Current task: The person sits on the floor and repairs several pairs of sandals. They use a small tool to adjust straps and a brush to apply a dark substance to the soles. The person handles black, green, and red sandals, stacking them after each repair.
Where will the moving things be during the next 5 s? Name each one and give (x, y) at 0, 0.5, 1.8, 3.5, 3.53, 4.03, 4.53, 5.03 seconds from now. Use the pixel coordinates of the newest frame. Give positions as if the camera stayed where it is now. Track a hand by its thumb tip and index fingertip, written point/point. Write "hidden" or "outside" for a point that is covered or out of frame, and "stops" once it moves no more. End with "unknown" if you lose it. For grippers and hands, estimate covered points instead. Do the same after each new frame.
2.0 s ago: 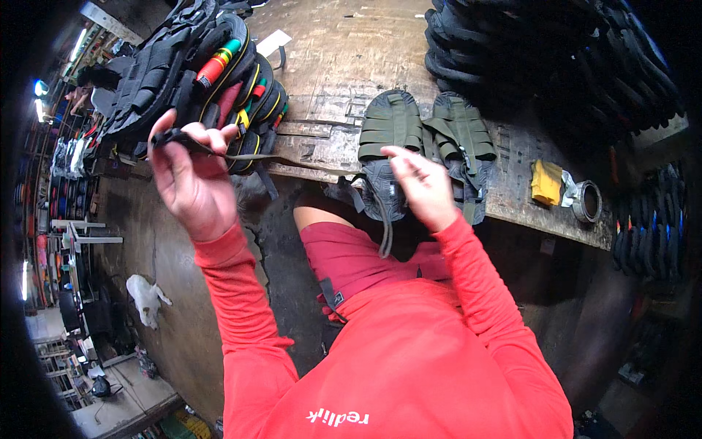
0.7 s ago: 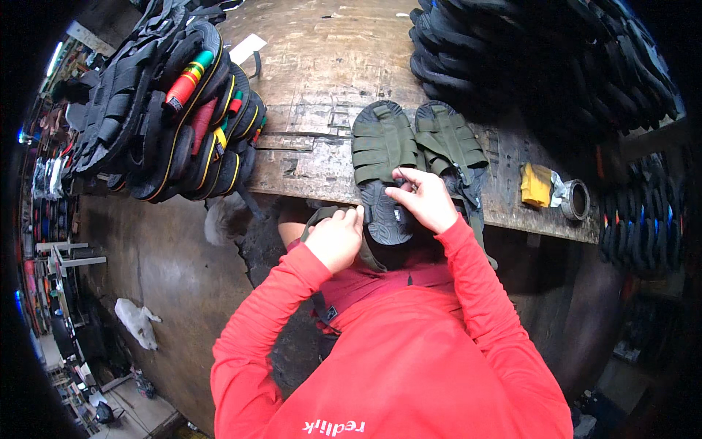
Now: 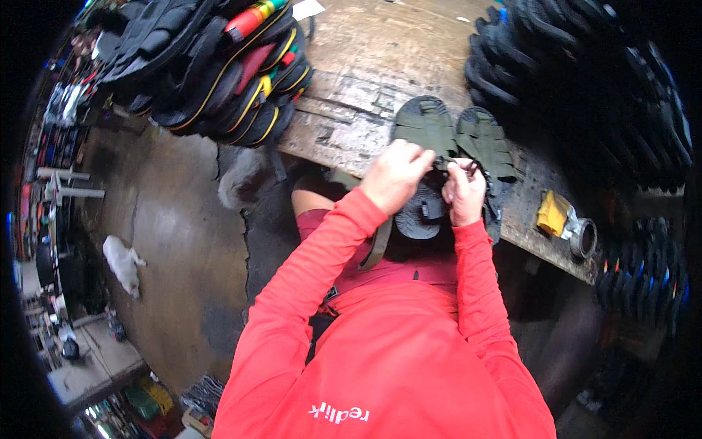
small black thread snips: (469, 169) (495, 166) (466, 171) hidden hidden (464, 210) (455, 211) (446, 212)
left hand: (424, 172)/(428, 156) (437, 175)/(440, 156) (422, 172)/(416, 172) (434, 182)/(434, 183) (427, 185)/(427, 186) (437, 197)/(433, 188) (428, 205)/(427, 196) (439, 199)/(440, 194)
right hand: (451, 164)/(452, 163) (477, 164)/(471, 155) (454, 170)/(449, 159) (435, 214)/(441, 196) (442, 212)/(446, 195) (448, 210)/(452, 204) (447, 215)/(462, 204) (434, 211)/(444, 204)

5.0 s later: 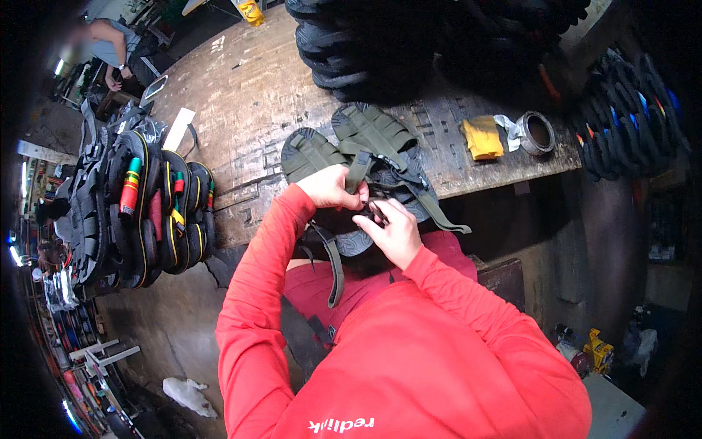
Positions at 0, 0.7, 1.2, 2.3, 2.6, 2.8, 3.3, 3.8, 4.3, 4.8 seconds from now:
olive green strap sandal: (327, 184) (324, 182) (323, 186) (306, 187) (312, 181) stops
small black thread snips: (376, 213) (388, 200) (391, 201) (362, 244) (364, 236) (368, 229) (381, 204) (357, 183) (361, 184) (351, 164)
left hand: (360, 207)/(360, 202) (351, 200)/(347, 184) (349, 221)/(356, 206) (340, 224)/(326, 206) (335, 219)/(328, 206) (335, 216)/(319, 200) (322, 207)/(307, 194) (322, 189)/(323, 196) (311, 187)/(313, 195) (315, 190)/(317, 200)
right hand: (365, 219)/(370, 208) (367, 206)/(366, 204) (373, 206)/(369, 200) (348, 212)/(350, 230) (349, 213)/(356, 226) (397, 207)/(404, 215) (377, 158)/(371, 170) (347, 190)/(340, 177) (346, 187)/(346, 183) (335, 190)/(351, 190)

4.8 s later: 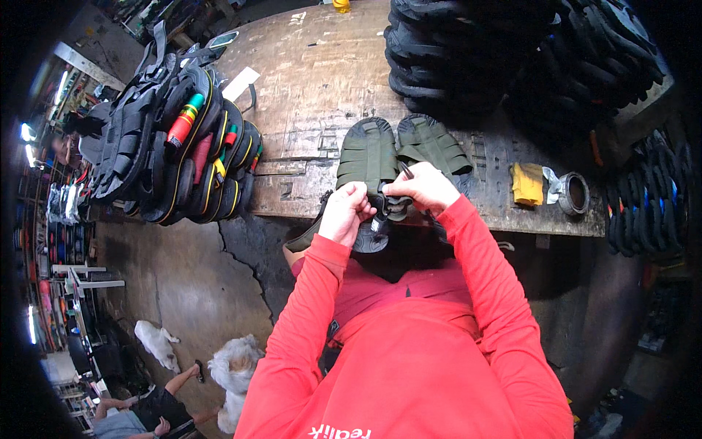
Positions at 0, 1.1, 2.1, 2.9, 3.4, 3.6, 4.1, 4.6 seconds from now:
left hand: (363, 185)/(362, 195) (366, 200)/(363, 180) (367, 198)/(362, 185) (365, 203)/(361, 185) (368, 201)/(363, 180) stops
right hand: (385, 190)/(399, 195) (400, 191)/(391, 178) (396, 194)/(391, 180) (378, 198)/(377, 184) (413, 183)/(413, 174) (400, 198)/(414, 179) (396, 194)/(387, 179) (384, 199)/(379, 171)

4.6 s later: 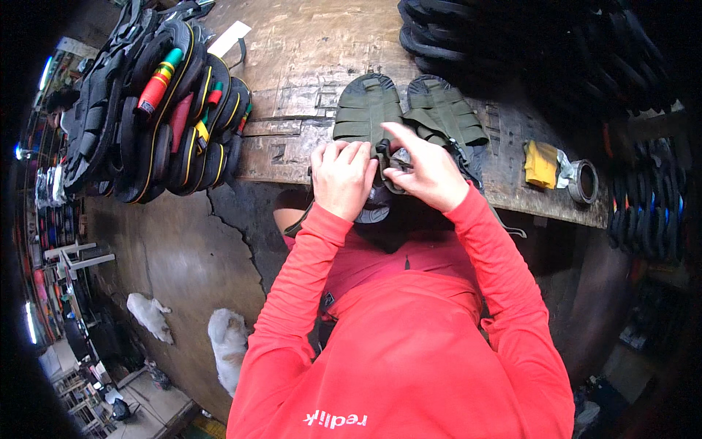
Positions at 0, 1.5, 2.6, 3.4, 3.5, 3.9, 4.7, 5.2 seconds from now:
olive green strap sandal: (367, 140) (366, 144) (372, 155) (371, 149) (372, 150) (370, 161) (364, 142) (357, 146)
left hand: (371, 163)/(368, 145) (354, 164)/(360, 143) (322, 169)/(319, 151) (338, 180)/(329, 140) (343, 178)/(321, 133) (322, 199)/(310, 198) (350, 150)/(359, 132) (350, 210)/(348, 187)
right hand: (389, 166)/(385, 135) (389, 166)/(383, 155) (351, 166)/(345, 148) (363, 171)/(349, 160) (362, 169)/(349, 159) (362, 153)/(360, 118) (390, 165)/(407, 136) (382, 219)/(368, 194)

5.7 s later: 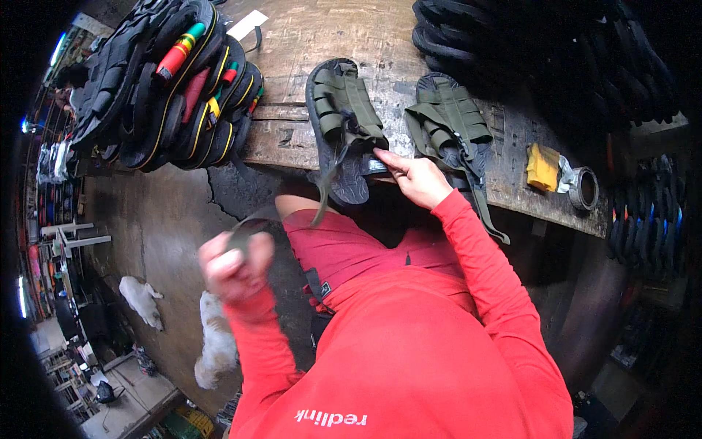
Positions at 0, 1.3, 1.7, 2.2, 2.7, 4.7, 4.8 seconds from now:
olive green strap sandal: (344, 130) (346, 125) (338, 133) (330, 145) (335, 135) (326, 138) (326, 138)
small black thread snips: (395, 171) (400, 180) (411, 168) (410, 172) (405, 180) (404, 188) (402, 188)
left hand: (229, 259)/(235, 275) (372, 156)/(367, 138) (381, 156)/(373, 150) (365, 186)/(362, 162) (375, 179)/(369, 180) (352, 219)/(354, 200) (345, 212)/(346, 196)
right hand: (390, 168)/(375, 151) (381, 179)/(397, 144) (393, 166)/(387, 158) (383, 172)/(387, 167) (383, 184)/(383, 164) (384, 204)/(387, 187) (380, 202)/(386, 187)

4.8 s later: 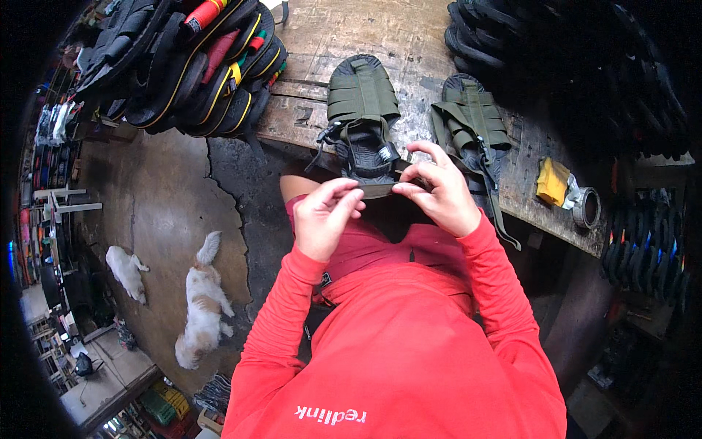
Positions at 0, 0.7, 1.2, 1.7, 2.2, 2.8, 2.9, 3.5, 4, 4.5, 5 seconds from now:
olive green strap sandal: (363, 119) (364, 119) (384, 117) (393, 108) stops
olive green strap sandal: (475, 134) (475, 134) (475, 134) (475, 134) (464, 141) (479, 154) (479, 154) (488, 207) (471, 152) stops
small black thread snips: (420, 182) hidden hidden hidden (492, 160) (481, 203) (480, 206) hidden hidden hidden hidden
left hand: (360, 199)/(362, 184) (366, 194)/(365, 174) (364, 150)/(390, 131) (420, 192)/(421, 183) (400, 199)/(418, 180) (469, 208)/(475, 190) (462, 211)/(465, 193) (561, 166)/(570, 135) (487, 236)/(496, 207) (449, 168)/(445, 163) (458, 158)/(455, 163)
right hand: (397, 193)/(404, 180) (393, 186)/(385, 159) (408, 148)/(432, 129) (460, 178)/(467, 168) (477, 159)/(480, 147) (462, 206)/(469, 187) (462, 212)/(468, 192) (533, 197)/(562, 156) (573, 148)/(574, 135) (478, 181)/(480, 164) (471, 187)/(476, 169)

